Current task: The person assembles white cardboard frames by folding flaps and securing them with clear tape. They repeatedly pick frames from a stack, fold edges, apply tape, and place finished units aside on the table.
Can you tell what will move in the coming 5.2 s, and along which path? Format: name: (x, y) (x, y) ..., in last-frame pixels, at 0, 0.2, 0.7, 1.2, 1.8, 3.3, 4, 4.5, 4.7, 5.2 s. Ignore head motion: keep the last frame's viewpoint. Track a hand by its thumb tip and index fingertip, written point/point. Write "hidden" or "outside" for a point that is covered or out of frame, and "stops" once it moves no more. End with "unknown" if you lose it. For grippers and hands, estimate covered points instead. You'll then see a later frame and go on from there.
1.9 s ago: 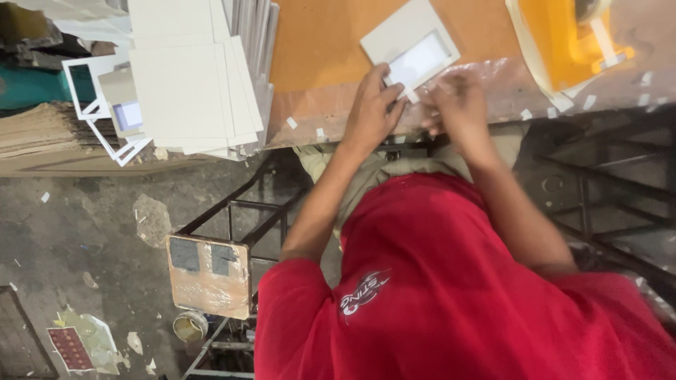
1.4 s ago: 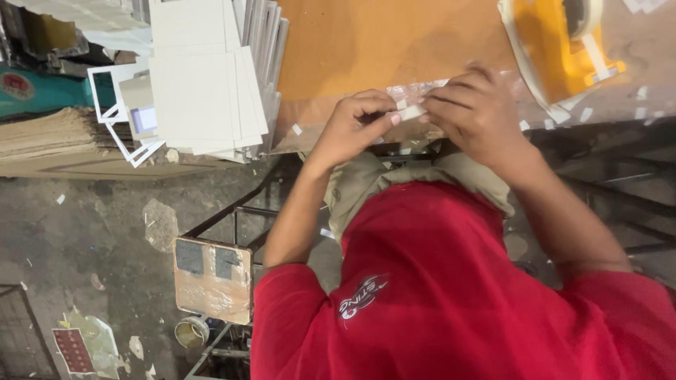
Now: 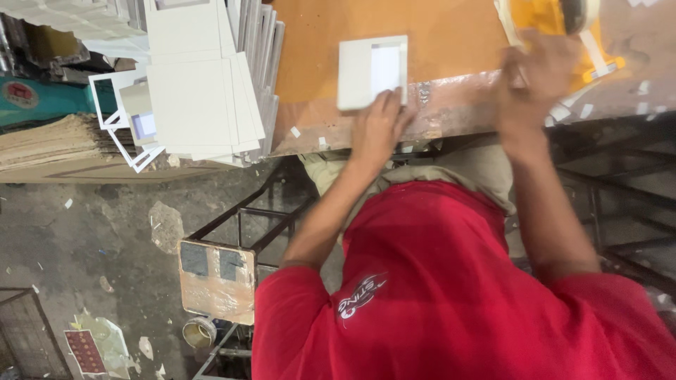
folded white cardboard window frame: (373, 73) (371, 74) (374, 69) (372, 65) (386, 72) (387, 75) (390, 74) (390, 75) (391, 81) (408, 99)
left hand: (413, 117)/(399, 95) (404, 116)/(394, 98) (382, 111)/(372, 90) (382, 107)/(374, 88) (405, 107)/(401, 89) (406, 111)/(402, 99) (409, 115)/(405, 85) (396, 118)/(388, 41) (396, 119)/(374, 41) (414, 146)/(376, 70)
right hand: (514, 63)/(511, 56) (586, 64)/(592, 53) (611, 63)/(623, 57) (620, 79)/(636, 82) (457, 112)/(470, 99) (418, 106)/(434, 96) (417, 102)/(436, 99) (417, 100)/(427, 91) (416, 103)/(417, 93) (439, 127)/(436, 102)

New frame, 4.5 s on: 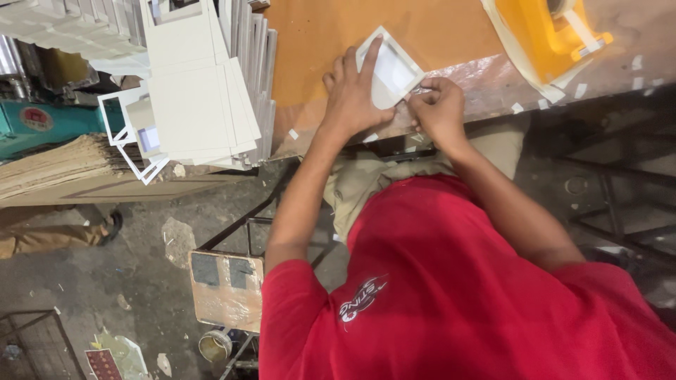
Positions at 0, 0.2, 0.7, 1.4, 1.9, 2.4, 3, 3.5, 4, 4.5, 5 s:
folded white cardboard window frame: (380, 73) (381, 78) (393, 92) (359, 83) (377, 79) (375, 78) (372, 82) (374, 80) (373, 78) (374, 77) (379, 78)
left hand: (388, 114)/(375, 39) (388, 115)/(361, 40) (403, 138)/(360, 66) (391, 115)/(346, 73) (385, 118)/(351, 91) (381, 116)/(352, 87) (381, 121)/(356, 92) (388, 117)/(364, 93) (387, 113)/(362, 90) (388, 114)/(363, 90) (387, 120)/(369, 61)
right hand: (408, 96)/(419, 87) (407, 98)/(408, 89) (425, 118)/(421, 93) (518, 66)/(527, 47) (588, 54)/(594, 47) (603, 64)/(621, 50) (643, 78)/(662, 68) (402, 108)/(423, 99) (397, 101)/(420, 97) (398, 100)/(418, 89) (402, 105)/(423, 96)

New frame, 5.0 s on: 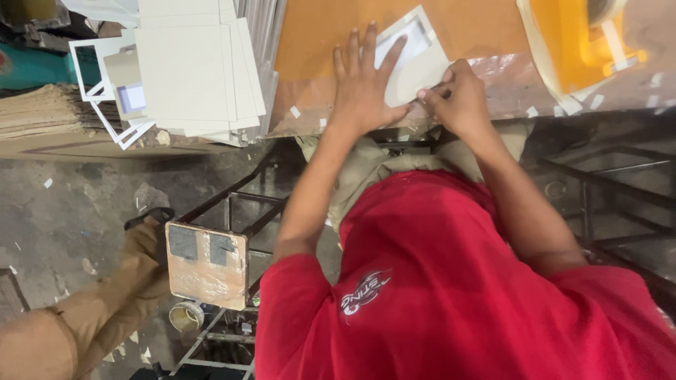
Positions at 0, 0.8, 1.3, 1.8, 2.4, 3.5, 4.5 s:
folded white cardboard window frame: (402, 58) (408, 86) (364, 52) (363, 42) (366, 40) (370, 48) (368, 48)
left hand: (405, 105)/(396, 38) (412, 147)/(368, 68) (395, 89)/(353, 64) (378, 84)/(353, 70) (375, 81)/(350, 65) (383, 88)/(376, 81) (385, 91)/(377, 85)
right hand: (422, 90)/(446, 82) (439, 132)/(481, 113) (542, 70)/(561, 53) (638, 37)/(646, 34) (629, 75)/(667, 58) (405, 86)/(427, 71) (396, 77)/(420, 56)

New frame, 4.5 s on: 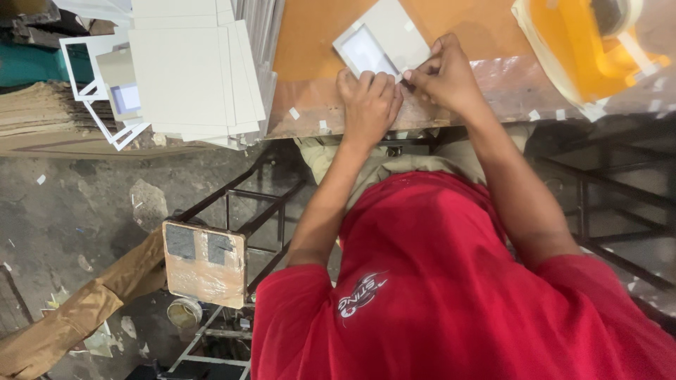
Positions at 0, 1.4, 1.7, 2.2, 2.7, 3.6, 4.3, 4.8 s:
folded white cardboard window frame: (382, 42) (382, 45) (382, 46) (395, 70) (366, 62) (376, 55) (374, 56) hidden
left hand: (399, 87)/(392, 80) (392, 89)/(373, 14) (393, 92)/(365, 18) (404, 119)/(360, 55) (391, 95)/(349, 63) (351, 96)/(328, 63) (376, 104)/(350, 38) unknown
right hand: (409, 72)/(435, 52) (407, 76)/(429, 54) (409, 76)/(434, 53) (423, 100)/(464, 86) (645, 65)/(659, 56) (645, 76)/(652, 66) outside (468, 91)/(495, 73)

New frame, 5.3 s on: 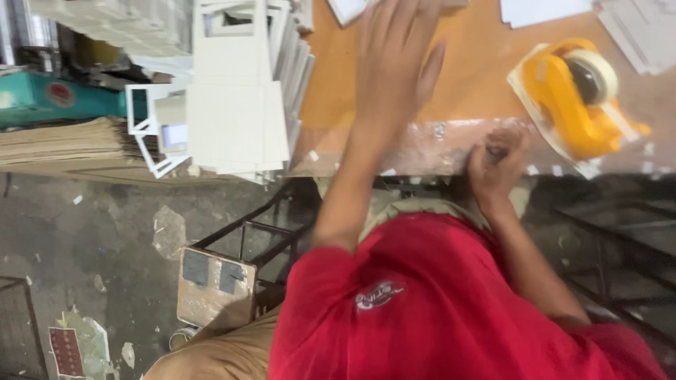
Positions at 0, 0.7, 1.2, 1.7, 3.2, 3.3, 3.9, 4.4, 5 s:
unfolded white cardboard frame blank: (235, 90) (232, 89) (303, 115) (417, 140) (419, 136) (419, 143) (391, 131) stops
left hand: (416, 76)/(409, 40) (252, 126)/(161, 69) (311, 185)/(302, 160) (426, 150)/(425, 99) (406, 113)/(410, 108) (416, 115)/(416, 107) (436, 132)/(440, 124) (440, 138)/(440, 136) (440, 141)/(442, 138)
right hand: (479, 145)/(514, 125) (482, 142)/(525, 123) (450, 171)/(494, 130) (443, 119)/(469, 79) (470, 120)/(505, 99) (474, 118)/(496, 103) (492, 129)/(491, 123) (477, 131)/(483, 86) (468, 141)/(468, 98)

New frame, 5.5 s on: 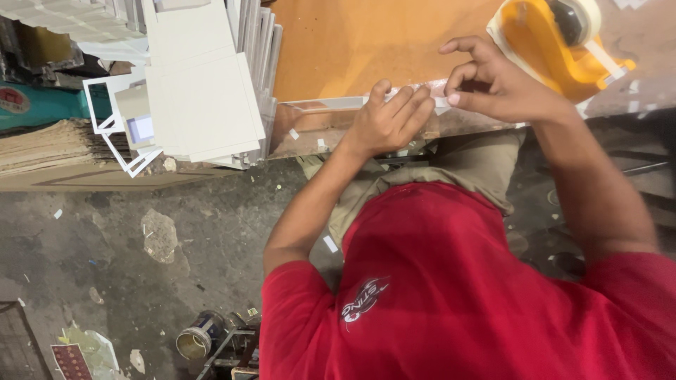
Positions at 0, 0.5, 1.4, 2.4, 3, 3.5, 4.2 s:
unfolded white cardboard frame blank: (368, 103) (365, 106) (388, 113) (392, 127) (388, 128) (381, 122) (381, 119)
left hand: (424, 106)/(426, 99) (431, 111)/(436, 103) (398, 57)/(397, 46) (400, 55)/(403, 50) (390, 59)/(401, 43) (371, 54)/(386, 42) (374, 50)/(385, 44)
right hand: (454, 101)/(445, 53) (452, 104)/(443, 53) (424, 67)/(427, 53) (413, 62)/(410, 54) (423, 73)/(434, 54) (612, 57)/(615, 59) (615, 65)/(611, 71)

